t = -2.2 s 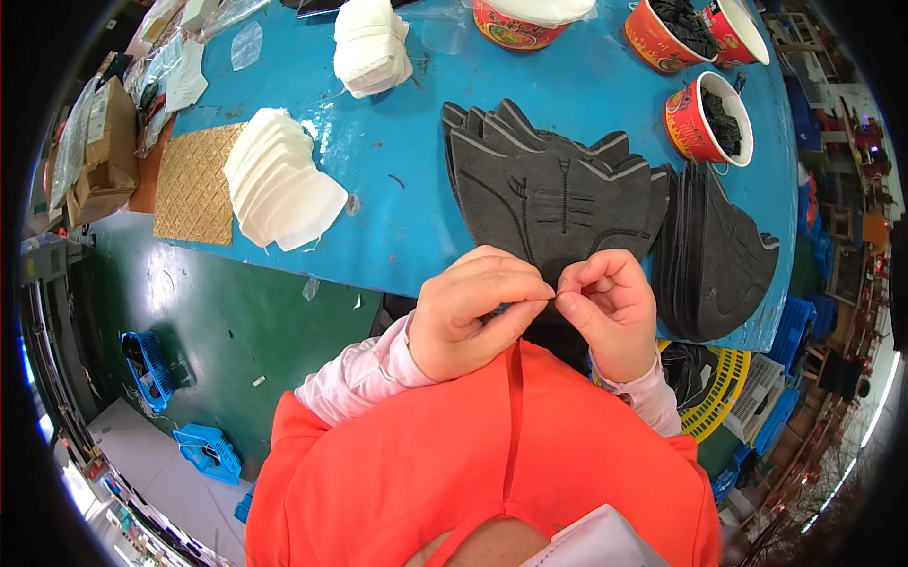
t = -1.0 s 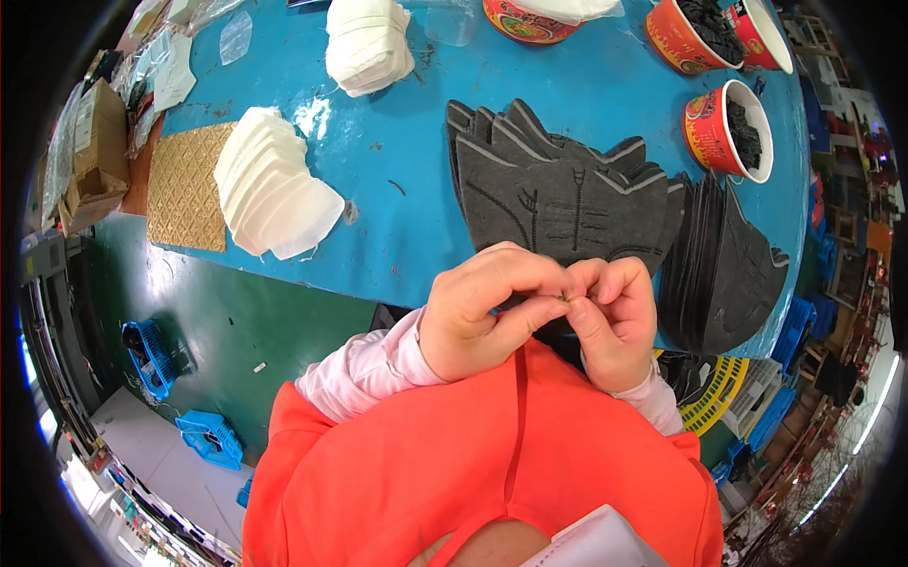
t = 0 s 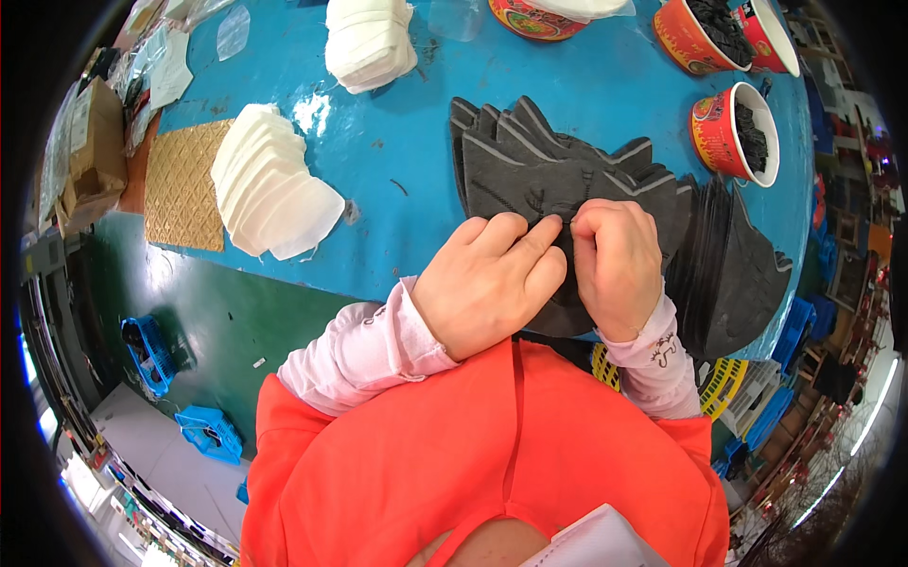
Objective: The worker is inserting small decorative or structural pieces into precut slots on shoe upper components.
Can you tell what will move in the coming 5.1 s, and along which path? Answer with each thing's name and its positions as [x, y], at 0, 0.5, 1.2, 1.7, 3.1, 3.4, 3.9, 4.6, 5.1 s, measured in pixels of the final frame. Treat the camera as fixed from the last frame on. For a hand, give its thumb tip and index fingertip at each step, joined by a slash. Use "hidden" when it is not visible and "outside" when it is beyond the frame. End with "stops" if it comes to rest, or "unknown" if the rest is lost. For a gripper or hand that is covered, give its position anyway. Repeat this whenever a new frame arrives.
left hand: [522, 278]/[542, 258] [523, 274]/[542, 254] [565, 317]/[578, 302] [529, 276]/[549, 249] [532, 274]/[551, 245] [533, 273]/[559, 241] [534, 273]/[557, 245] [517, 255]/[547, 217] [529, 242]/[556, 231]
right hand: [580, 232]/[580, 227] [579, 261]/[583, 248] [578, 297]/[616, 271] [584, 213]/[594, 206] [596, 239]/[612, 239] [589, 238]/[605, 239] [588, 243]/[607, 245] [634, 241]/[654, 239] [613, 247]/[659, 229]

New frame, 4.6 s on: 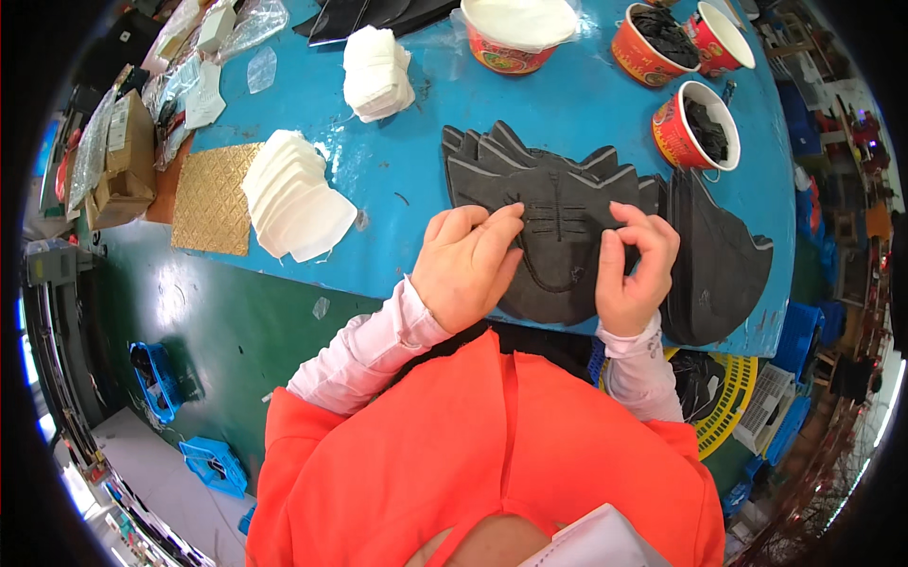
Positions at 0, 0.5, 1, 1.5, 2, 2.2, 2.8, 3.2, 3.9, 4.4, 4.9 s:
black shoe upper piece: [550, 227] [557, 224] [545, 224] [733, 254] [723, 259] stops
left hand: [503, 258]/[522, 216] [513, 246]/[534, 231] [494, 241]/[506, 224] [412, 236]/[408, 214] [407, 201]/[408, 196] [501, 267]/[506, 259] [540, 294]/[544, 290] [543, 306]/[557, 292] [530, 309]/[550, 278] [542, 277]/[556, 260] [544, 273]/[557, 258]
right hand: [606, 234]/[621, 226] [592, 248]/[632, 226] [591, 247]/[610, 234] [762, 271]/[761, 267] [775, 284]/[793, 290] [657, 311]/[688, 289] [560, 303]/[574, 278] [570, 303]/[596, 279] [591, 228]/[599, 219] [589, 225]/[592, 218] [615, 245]/[617, 231]

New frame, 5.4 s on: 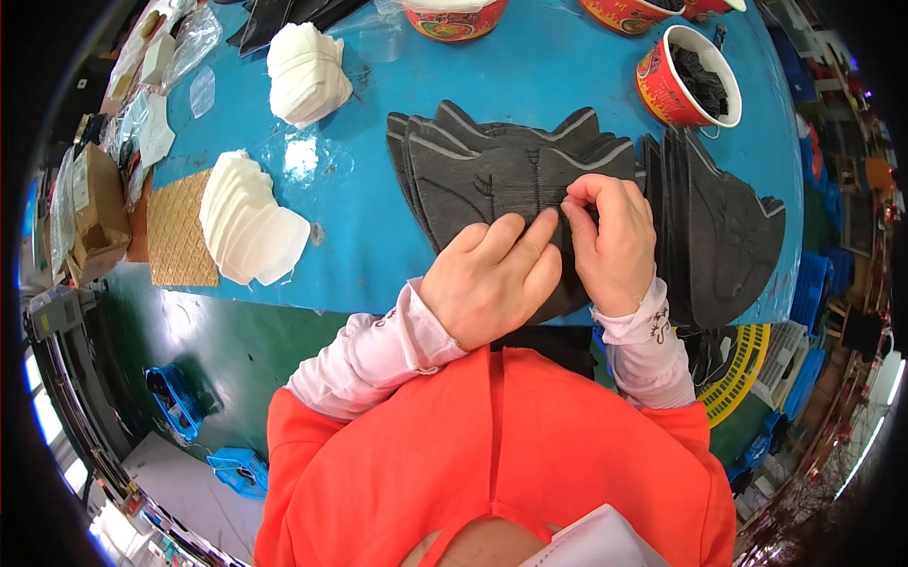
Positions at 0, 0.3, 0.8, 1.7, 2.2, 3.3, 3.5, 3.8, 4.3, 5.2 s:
small block of black strips: hidden hidden hidden hidden hidden [720, 64] [700, 79] [537, 274] [508, 311] hidden
left hand: [522, 272]/[536, 253] [530, 291]/[542, 264] [528, 289]/[542, 262] [538, 273]/[552, 246] [543, 273]/[544, 254] [494, 278]/[515, 274] [519, 286]/[535, 261] [529, 292]/[534, 255] [513, 318]/[521, 302] [491, 282]/[501, 271]
right hand: [570, 204]/[576, 189] [586, 217]/[598, 209] [571, 221]/[581, 215] [571, 248]/[569, 220] [604, 219]/[613, 194] [726, 57]/[730, 55] [706, 75]/[698, 71] [552, 285]/[567, 258] [530, 318]/[552, 289] [554, 230]/[549, 221]

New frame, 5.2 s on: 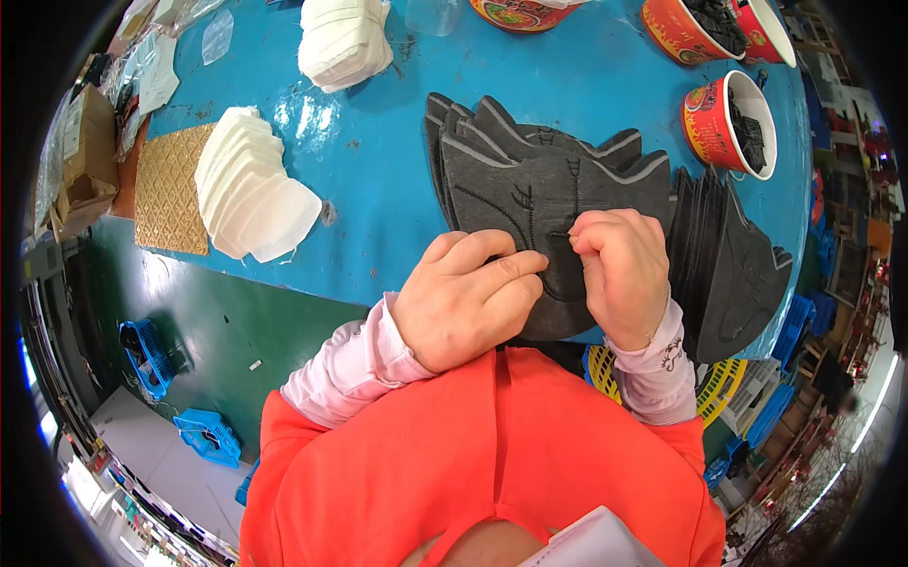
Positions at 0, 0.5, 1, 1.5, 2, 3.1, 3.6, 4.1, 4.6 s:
left hand: [510, 290]/[525, 282] [517, 284]/[537, 274] [513, 280]/[533, 274] [511, 278]/[535, 262] [421, 217]/[427, 183] [395, 219]/[399, 202] [395, 222]/[399, 203] stops
right hand: [582, 247]/[583, 241] [573, 247]/[575, 240] [587, 267]/[591, 248] [565, 273]/[556, 248] [614, 295]/[632, 276] [719, 34]/[720, 24] [724, 23]/[723, 11] [733, 29]/[728, 19] [711, 19]/[724, 22]

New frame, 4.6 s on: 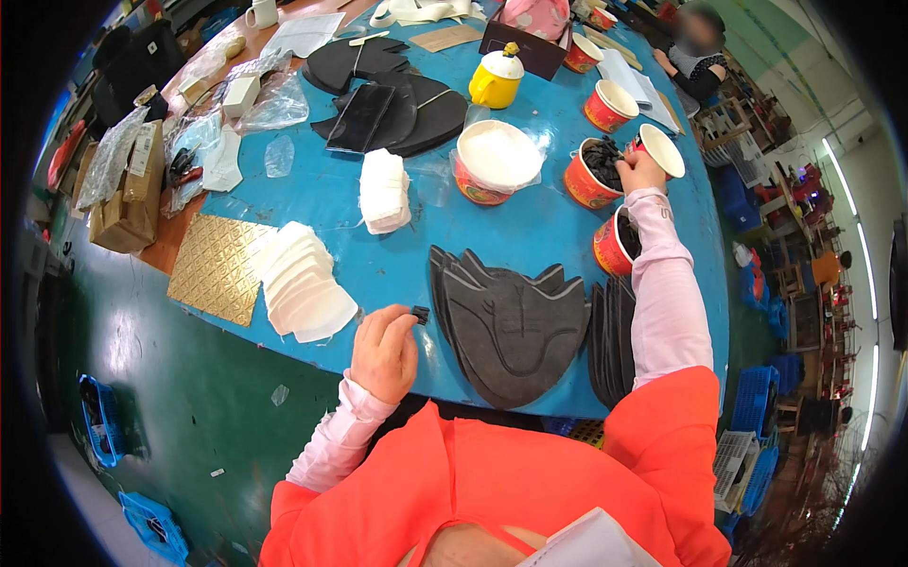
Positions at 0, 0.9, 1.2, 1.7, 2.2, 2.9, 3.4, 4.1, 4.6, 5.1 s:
long bunch of black strips: hidden hidden hidden [608, 196] [511, 373] [500, 374] [486, 388] [511, 385] hidden hidden
left hand: [403, 331]/[410, 317] [406, 335]/[413, 320] [409, 332]/[416, 318] [484, 345]/[492, 315] [508, 377]/[520, 355] [499, 388]/[513, 367] [491, 397]/[495, 379] [504, 390]/[512, 375] [499, 390]/[500, 385] [507, 377]/[515, 364]
right hand: [616, 163]/[626, 161] [608, 144]/[612, 143] [616, 157]/[610, 148] [619, 202]/[614, 190] [522, 392]/[533, 380] [519, 381]/[529, 367] [501, 391]/[516, 384] [560, 358]/[581, 353] [542, 334]/[554, 331] [541, 330]/[551, 330]

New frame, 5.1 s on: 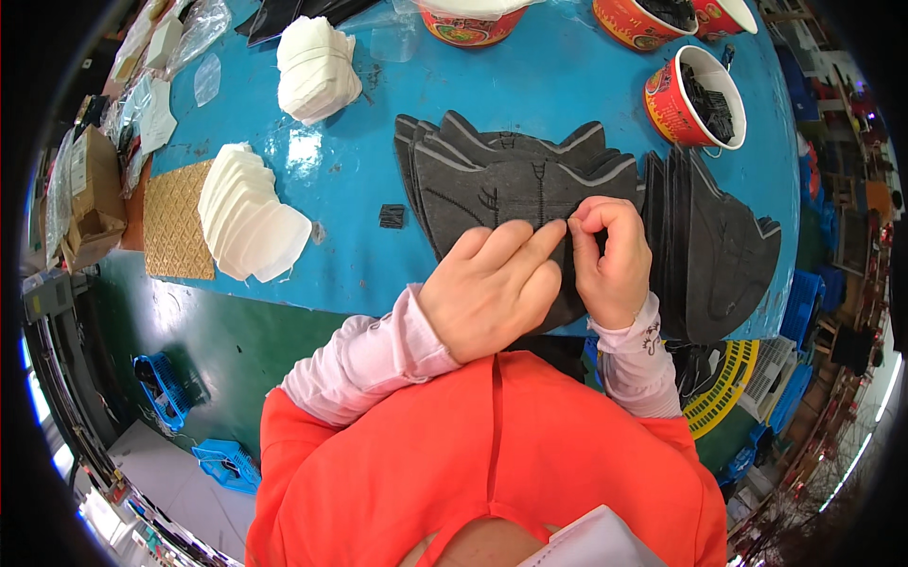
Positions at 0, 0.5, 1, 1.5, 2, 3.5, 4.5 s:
left hand: [528, 287]/[536, 275] [530, 272]/[538, 262] [540, 316]/[541, 298] [548, 314]/[540, 300] [527, 289]/[534, 269] [529, 319]/[529, 303] [504, 265]/[508, 251]
right hand: [576, 219]/[590, 222] [588, 248]/[572, 218] [542, 314]/[558, 300] [555, 307]/[573, 288] [582, 212]/[592, 208] [540, 318]/[564, 298] [548, 209]/[559, 207]

